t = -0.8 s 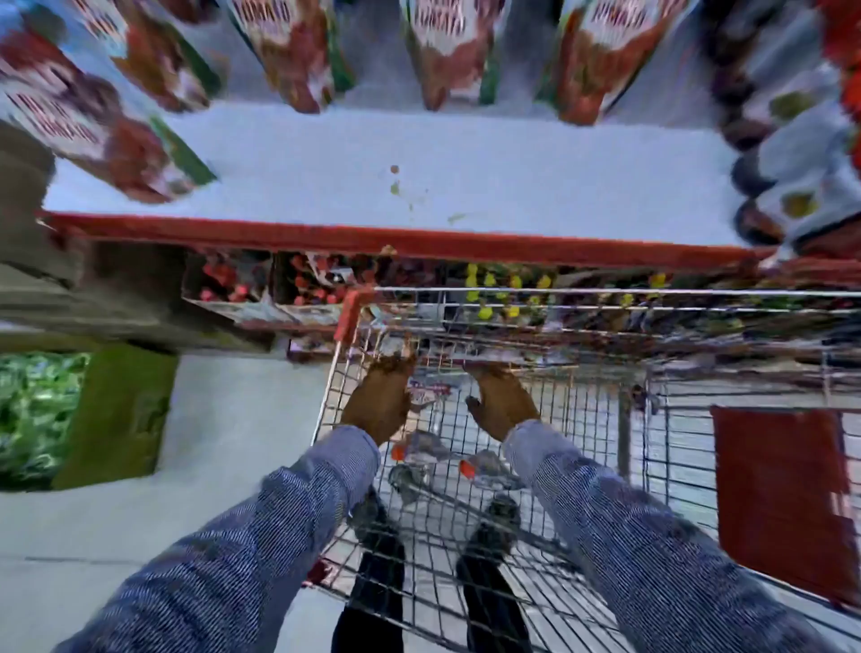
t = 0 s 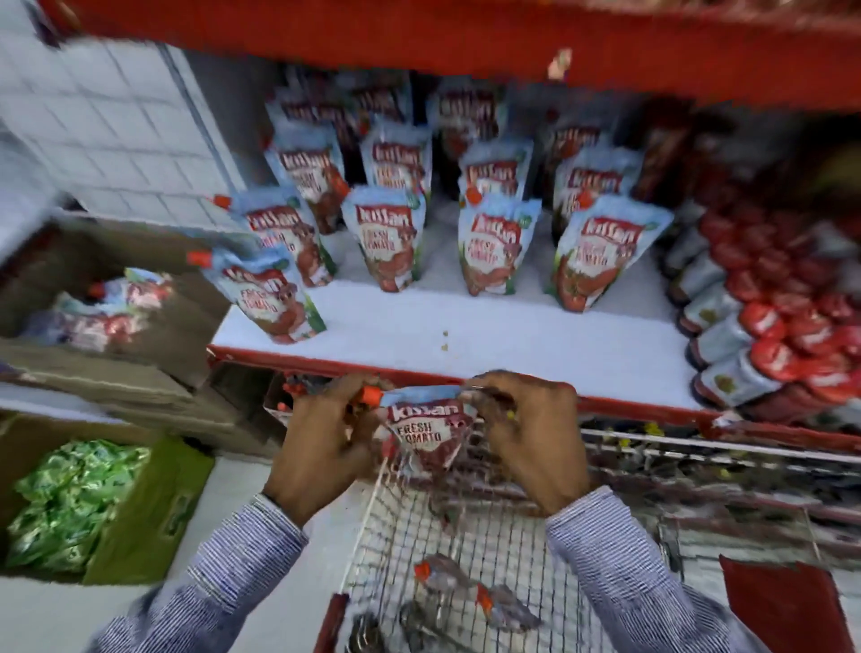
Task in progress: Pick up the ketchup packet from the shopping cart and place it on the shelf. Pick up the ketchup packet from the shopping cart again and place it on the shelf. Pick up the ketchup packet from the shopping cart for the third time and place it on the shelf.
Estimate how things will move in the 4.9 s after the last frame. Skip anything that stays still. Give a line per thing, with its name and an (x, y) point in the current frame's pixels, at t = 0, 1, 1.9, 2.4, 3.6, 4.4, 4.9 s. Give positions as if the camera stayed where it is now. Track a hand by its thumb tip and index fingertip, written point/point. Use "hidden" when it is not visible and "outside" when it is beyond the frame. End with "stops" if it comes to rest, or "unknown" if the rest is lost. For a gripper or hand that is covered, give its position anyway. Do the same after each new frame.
Kissan tomato ketchup pouch: (425, 428) (380, 295) (364, 292) stops
Kissan tomato ketchup pouch: (443, 575) hidden (442, 571) (452, 483) (489, 313) (476, 306) (476, 306)
Kissan tomato ketchup pouch: (507, 609) (507, 609) (507, 609) (507, 609) hidden (511, 606) (582, 490)
left hand: (380, 411)/(389, 388) (331, 269)/(338, 236) (416, 578)/(427, 567) (429, 467)/(435, 457) (470, 309)/(480, 271) (480, 597)/(484, 604) (560, 479)/(569, 456)
right hand: (472, 390)/(464, 387) (411, 269)/(409, 247) (474, 569)/(472, 572) (488, 467)/(481, 462) (560, 305)/(562, 280) (552, 617)/(542, 620) (647, 472)/(636, 471)

